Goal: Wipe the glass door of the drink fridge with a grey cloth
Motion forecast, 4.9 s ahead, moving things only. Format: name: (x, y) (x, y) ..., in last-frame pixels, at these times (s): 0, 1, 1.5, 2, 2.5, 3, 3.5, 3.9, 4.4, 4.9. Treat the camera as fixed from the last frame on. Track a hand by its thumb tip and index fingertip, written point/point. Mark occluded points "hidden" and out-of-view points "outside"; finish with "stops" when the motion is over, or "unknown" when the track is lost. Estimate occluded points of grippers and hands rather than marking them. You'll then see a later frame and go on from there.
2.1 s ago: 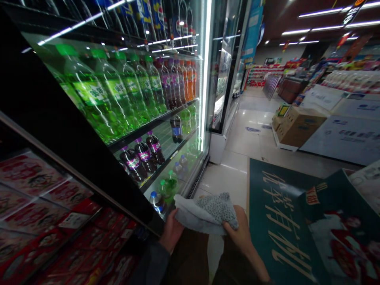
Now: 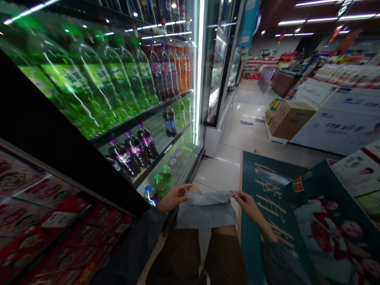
grey patterned cloth: (207, 210) (207, 210) (207, 210) (208, 210) (208, 211) (206, 211) (204, 211) (184, 193) (164, 182) (165, 192)
left hand: (189, 198)/(192, 187) (184, 210)/(185, 206) (179, 228)/(181, 225) (180, 228)/(180, 226) (180, 235)/(180, 231) (183, 203)/(180, 205) (187, 205)/(184, 198) (181, 189)/(174, 176) (159, 183)/(155, 172) (157, 184)/(158, 174)
right hand: (232, 195)/(229, 194) (233, 209)/(234, 204) (233, 214)/(233, 212) (235, 214)/(241, 219) (235, 220)/(239, 221) (232, 214)/(235, 216) (226, 209)/(230, 210) (182, 211)/(181, 202) (172, 201)/(160, 185) (184, 180)/(185, 170)

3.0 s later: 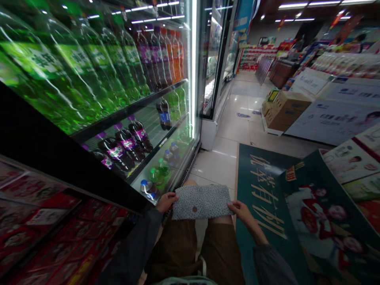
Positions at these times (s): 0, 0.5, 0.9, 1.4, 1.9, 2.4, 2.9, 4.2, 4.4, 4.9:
grey patterned cloth: (202, 202) (200, 201) (179, 186) (157, 175) (158, 185) (180, 192) (158, 191) outside outside hidden
left hand: (179, 195)/(177, 196) (183, 196)/(180, 190) (176, 182)/(169, 169) (152, 176)/(149, 165) (148, 177)/(150, 167) (158, 204)/(178, 183) (128, 185)/(154, 173) outside outside unknown
right hand: (227, 204)/(230, 205) (221, 199)/(225, 200) (178, 202)/(176, 195) (166, 194)/(154, 179) (177, 173)/(178, 163) (187, 179)/(187, 176) (175, 177)/(177, 177) outside unknown

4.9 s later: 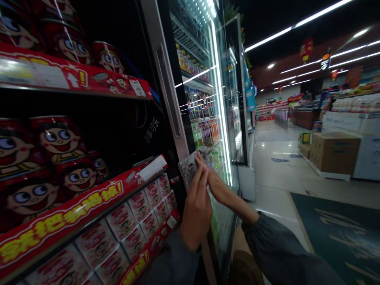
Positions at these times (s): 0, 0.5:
left hand: (202, 191)/(207, 168) (201, 164)/(200, 148)
right hand: (202, 168)/(193, 154) (213, 162)/(202, 157)

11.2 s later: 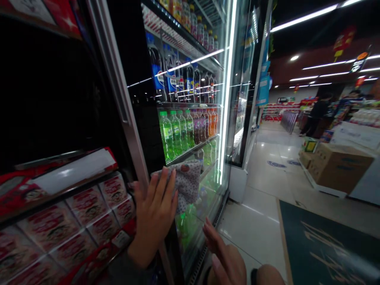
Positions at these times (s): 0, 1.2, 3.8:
grey patterned cloth: (181, 184) (185, 184) (163, 181)
left hand: (174, 190)/(175, 174) (159, 238)/(155, 220) (170, 222)/(164, 206)
right hand: (206, 257)/(200, 225) (176, 200)/(185, 179) (165, 208)/(163, 178)

